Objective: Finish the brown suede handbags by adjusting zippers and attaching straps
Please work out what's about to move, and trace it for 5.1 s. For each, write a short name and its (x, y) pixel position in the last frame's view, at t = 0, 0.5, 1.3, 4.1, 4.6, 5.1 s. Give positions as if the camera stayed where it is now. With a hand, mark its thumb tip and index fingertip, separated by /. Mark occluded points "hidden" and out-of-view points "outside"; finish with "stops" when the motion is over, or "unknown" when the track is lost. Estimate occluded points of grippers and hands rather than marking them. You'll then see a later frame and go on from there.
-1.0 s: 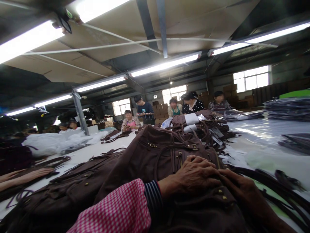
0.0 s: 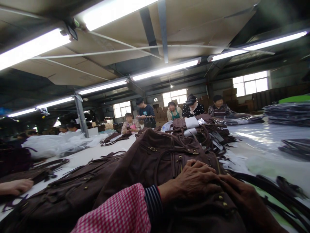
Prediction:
left hand: (223, 193)/(221, 183) (224, 195)/(221, 183) (223, 194)/(221, 182) (216, 194)/(221, 185) (218, 195)/(222, 189) (222, 196)/(222, 183)

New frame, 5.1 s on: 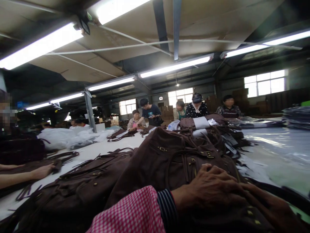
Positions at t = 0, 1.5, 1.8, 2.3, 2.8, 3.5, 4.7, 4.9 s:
left hand: (248, 209)/(246, 193) (247, 202)/(250, 194) (246, 199)/(253, 195) (244, 198)/(249, 194) (246, 200)/(251, 196) (245, 201)/(249, 197) (245, 200)/(249, 196) (245, 202)/(250, 199)

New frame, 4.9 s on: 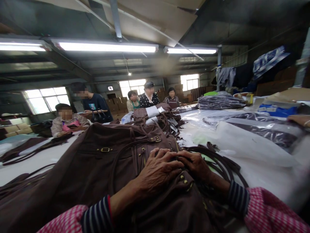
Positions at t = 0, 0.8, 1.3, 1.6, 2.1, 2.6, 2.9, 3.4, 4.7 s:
stack of brown suede handbags with brass buckles: (125, 178) (125, 178) (125, 178) (121, 196) (113, 201) (115, 201) (115, 200) (118, 196) (130, 178)
left hand: (182, 173)/(185, 168) (180, 173)/(186, 169) (188, 169)/(189, 169) (189, 199)/(190, 181) (189, 203)/(195, 182) outside outside outside outside
right hand: (179, 159)/(174, 157) (172, 143)/(171, 144) (201, 157)/(196, 153) (201, 190)/(192, 177) (218, 221)/(221, 222) (211, 207)/(216, 217) (201, 192)/(200, 198) (211, 214)/(207, 219) (176, 151)/(172, 147)

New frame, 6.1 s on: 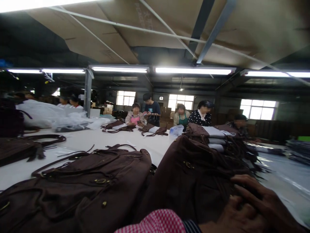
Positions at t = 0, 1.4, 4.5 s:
stack of brown suede handbags with brass buckles: (191, 191) (191, 191) (216, 206)
right hand: (238, 188)/(232, 180) (243, 181)/(237, 180) unknown

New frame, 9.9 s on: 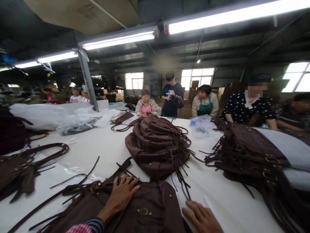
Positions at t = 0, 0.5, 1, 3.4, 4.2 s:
stack of brown suede handbags with brass buckles: (121, 210) (128, 230) outside outside outside
left hand: (135, 188)/(140, 180) (164, 205)/(161, 187) outside unknown
right hand: (189, 231)/(183, 212) (196, 232)/(190, 215) outside outside outside

